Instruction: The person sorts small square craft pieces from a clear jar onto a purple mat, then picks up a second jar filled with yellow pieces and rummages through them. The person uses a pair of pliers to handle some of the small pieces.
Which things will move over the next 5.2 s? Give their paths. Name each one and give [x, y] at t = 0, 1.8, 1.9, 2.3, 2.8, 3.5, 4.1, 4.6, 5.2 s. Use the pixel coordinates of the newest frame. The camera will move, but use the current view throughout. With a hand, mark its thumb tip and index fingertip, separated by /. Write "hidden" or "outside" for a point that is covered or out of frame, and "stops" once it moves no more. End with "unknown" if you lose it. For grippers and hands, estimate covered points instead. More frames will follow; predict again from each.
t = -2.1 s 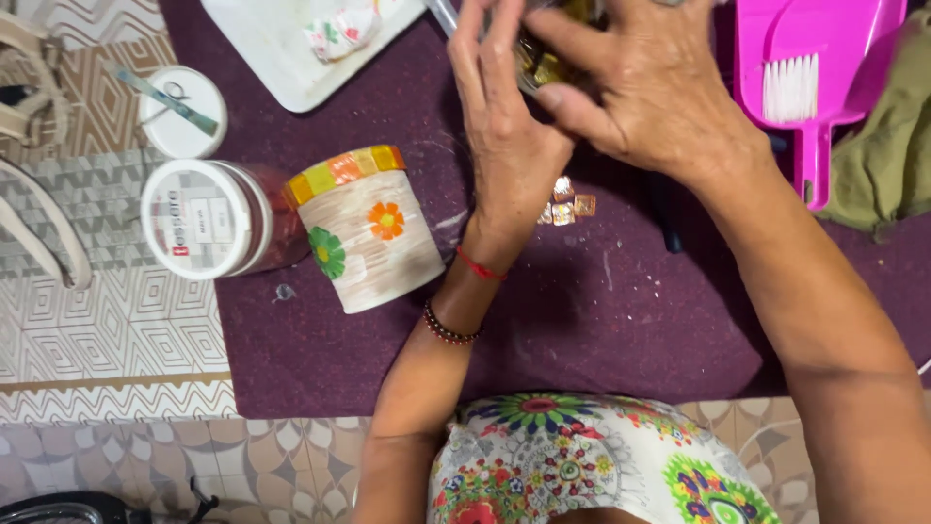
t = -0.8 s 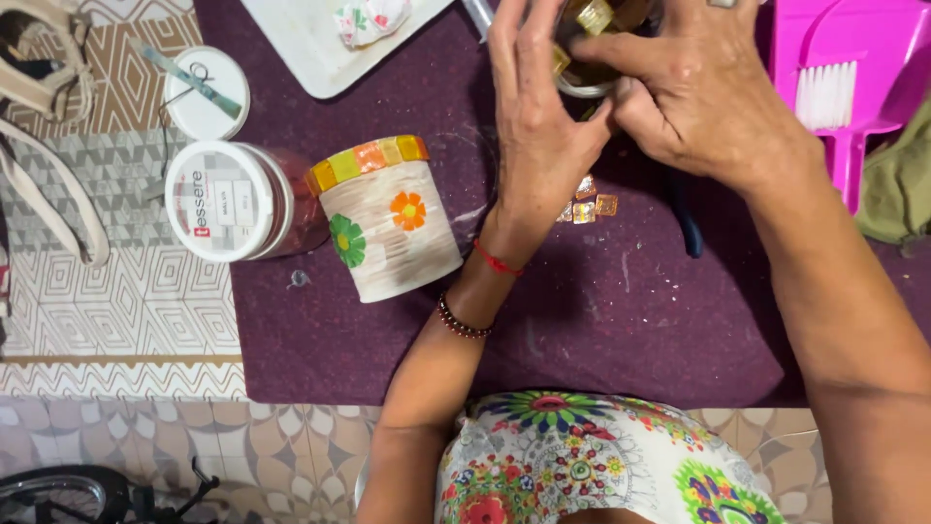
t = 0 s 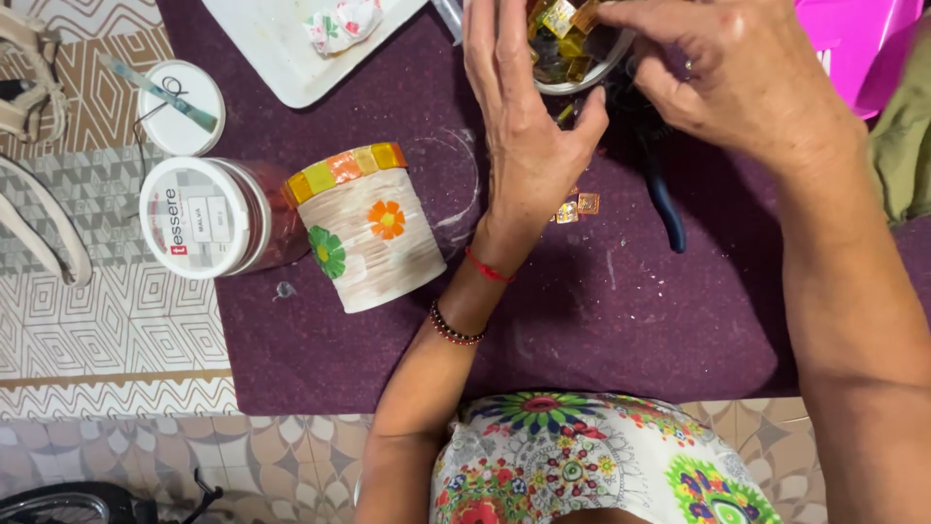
clear jar of amber and dark tiles: [573, 44] [586, 43] [588, 40] [603, 39] [593, 42] [618, 50] [616, 62] [619, 55] [591, 64]
left hand: [597, 88]/outside [607, 90]/outside [606, 93]/outside [596, 93]/outside [612, 77]/outside [621, 112]/outside [631, 99]/[575, 4] [606, 124]/outside [595, 69]/[558, 4]

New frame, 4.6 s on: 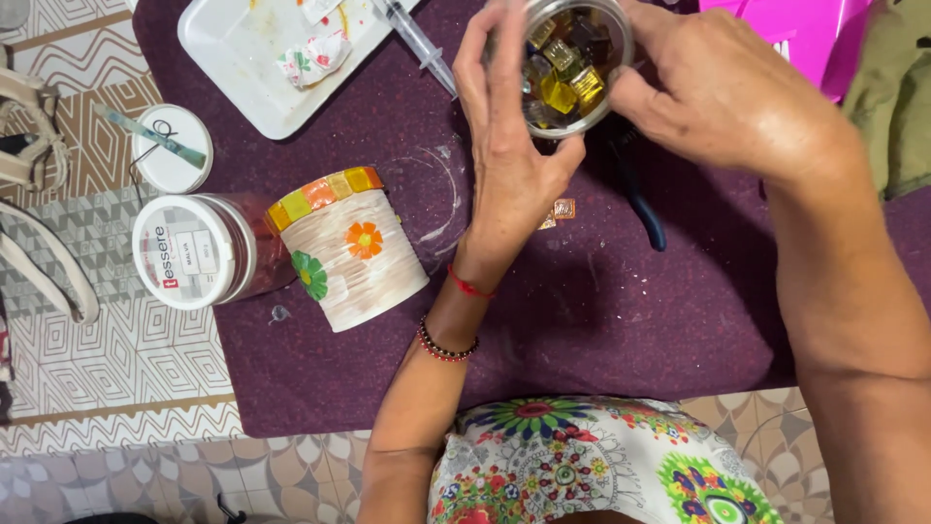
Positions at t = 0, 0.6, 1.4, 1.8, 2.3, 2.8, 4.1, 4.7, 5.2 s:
clear jar of amber and dark tiles: [567, 68] [539, 80] [559, 42] [549, 42] [556, 41] [548, 54] [556, 70] stops
left hand: [566, 134]/[515, 11] [545, 84]/[500, 28] [527, 80]/[507, 40] [540, 79]/[494, 41] [533, 86]/[502, 58] [531, 95]/[501, 53] [587, 118]/[498, 46] [572, 96]/[501, 46] [584, 108]/[502, 45]
right hand: [623, 79]/[602, 42] [485, 176]/[514, 41] [470, 227]/[514, 75] [444, 212]/[529, 48] [462, 242]/[491, 69] [459, 211]/[506, 105] [632, 76]/[632, 69] [580, 166]/[565, 78] [584, 189]/[573, 103]

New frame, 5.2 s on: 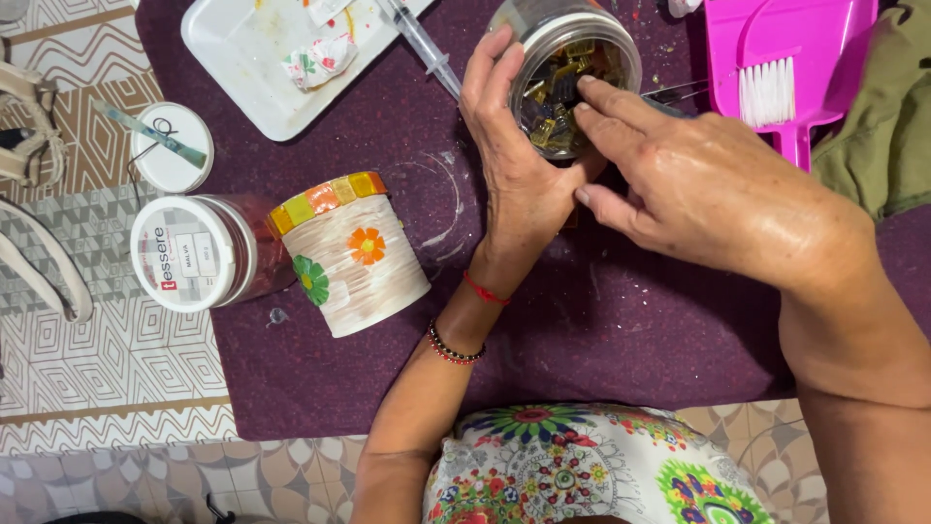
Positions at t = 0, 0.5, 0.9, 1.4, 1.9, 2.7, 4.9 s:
clear jar of amber and dark tiles: [569, 76] [578, 50] [572, 70] [563, 73] [583, 31] [570, 58] hidden
left hand: [591, 117]/[512, 53] [567, 100]/[522, 51] [586, 109]/[519, 44] [587, 113]/[505, 42] [554, 106]/[532, 29] [587, 110]/[525, 34] [469, 155]/[368, 83]
right hand: [589, 198]/[581, 111] [558, 151]/[511, 75] [596, 144]/[552, 78] [607, 151]/[582, 85] [541, 107]/[514, 83] [576, 124]/[565, 95] unknown

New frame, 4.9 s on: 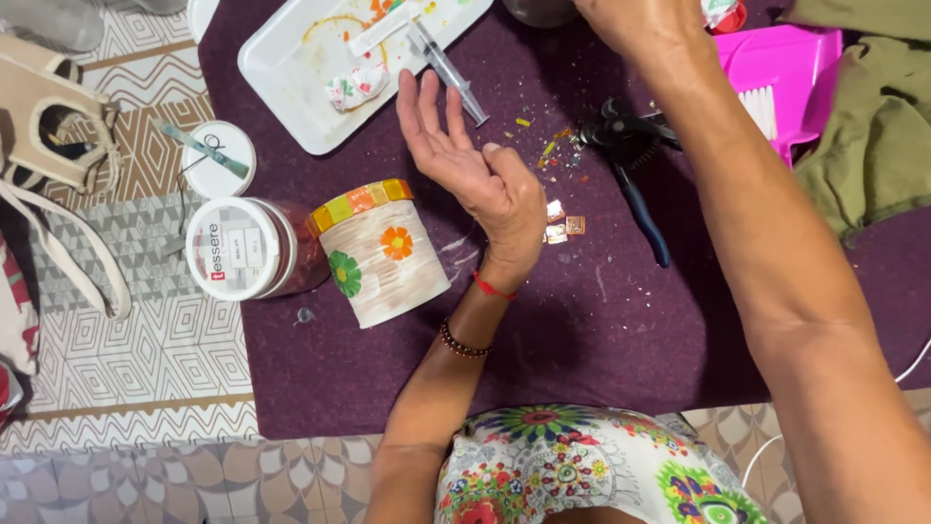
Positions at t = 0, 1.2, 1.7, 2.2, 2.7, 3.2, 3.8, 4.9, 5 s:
clear jar of yellow tiles: hidden hidden hidden [436, 57] [588, 219] [542, 210] [594, 233] [591, 227] [586, 228]

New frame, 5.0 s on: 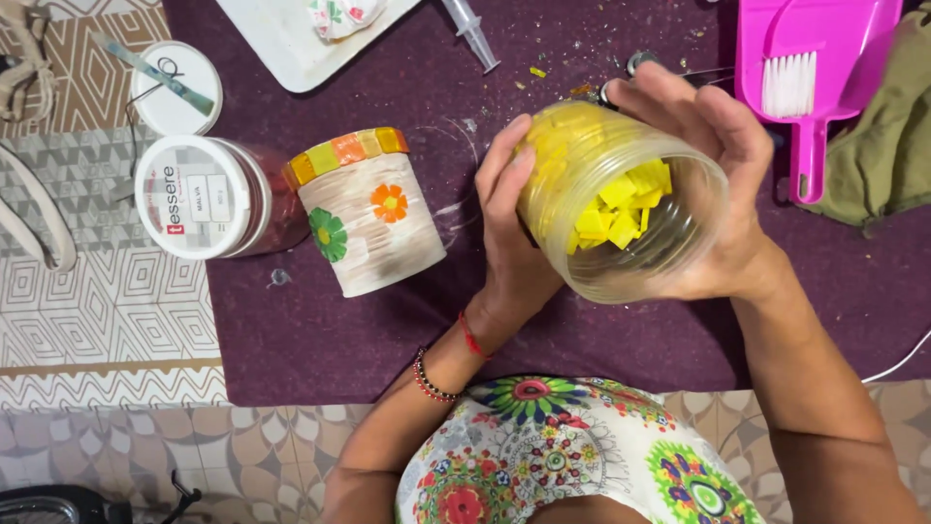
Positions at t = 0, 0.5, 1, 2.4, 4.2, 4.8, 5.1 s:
clear jar of yellow tiles: [618, 199] [600, 226] [623, 206] [626, 226] [561, 185] [609, 181] [567, 201]
left hand: [579, 194]/[526, 162] [562, 224]/[502, 214] [534, 208]/[522, 154] [598, 223]/[534, 190] [552, 189]/[465, 176] [593, 204]/[511, 139] [545, 192]/[478, 179]
right hand: [608, 311]/[704, 101] [670, 171]/[625, 121] [612, 274]/[679, 140] [670, 225]/[712, 121] unknown

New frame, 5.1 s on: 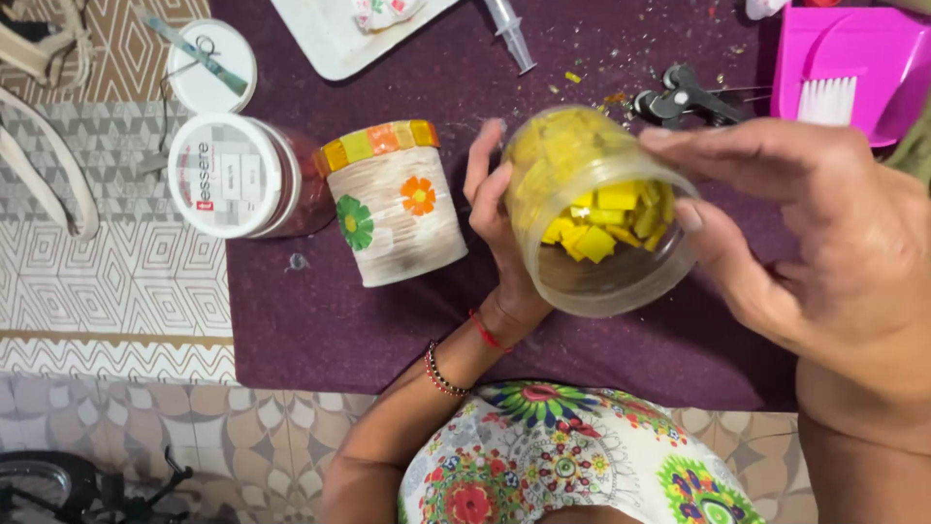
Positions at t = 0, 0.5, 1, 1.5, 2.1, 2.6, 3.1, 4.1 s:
clear jar of yellow tiles: [599, 207] [632, 221] [621, 214] [615, 210] [610, 209] [603, 205] [600, 207] [610, 219]
left hand: [574, 197]/[509, 180] [598, 203]/[546, 164] [594, 224]/[530, 209] [571, 217]/[520, 189] [576, 208]/[519, 186] [557, 212]/[508, 187] [547, 219]/[510, 191] [566, 220]/[519, 197]
right hand: [671, 201]/[694, 130] [723, 178]/[759, 171] [520, 331]/[586, 218] [611, 327]/[603, 281] [578, 324]/[599, 243] [565, 314]/[578, 240] [595, 249]/[573, 234] [616, 265]/[597, 264]

